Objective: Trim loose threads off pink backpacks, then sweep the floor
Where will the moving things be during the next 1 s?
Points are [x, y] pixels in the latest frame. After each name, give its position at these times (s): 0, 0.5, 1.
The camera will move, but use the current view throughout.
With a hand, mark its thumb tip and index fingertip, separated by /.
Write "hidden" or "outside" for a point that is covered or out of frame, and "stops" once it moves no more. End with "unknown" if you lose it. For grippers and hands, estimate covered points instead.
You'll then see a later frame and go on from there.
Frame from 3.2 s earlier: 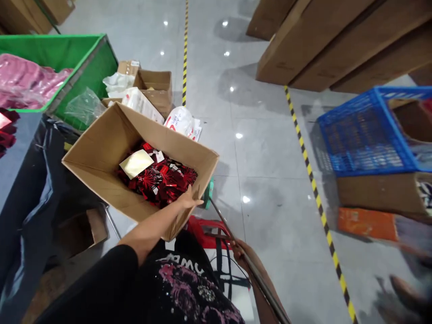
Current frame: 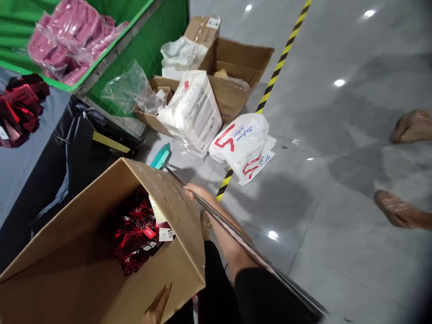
broom with teal head and metal handle: [219, 219] [309, 298] outside
right hand: [185, 189]/[187, 190] [308, 306]/[328, 322] [265, 295]/[277, 304]

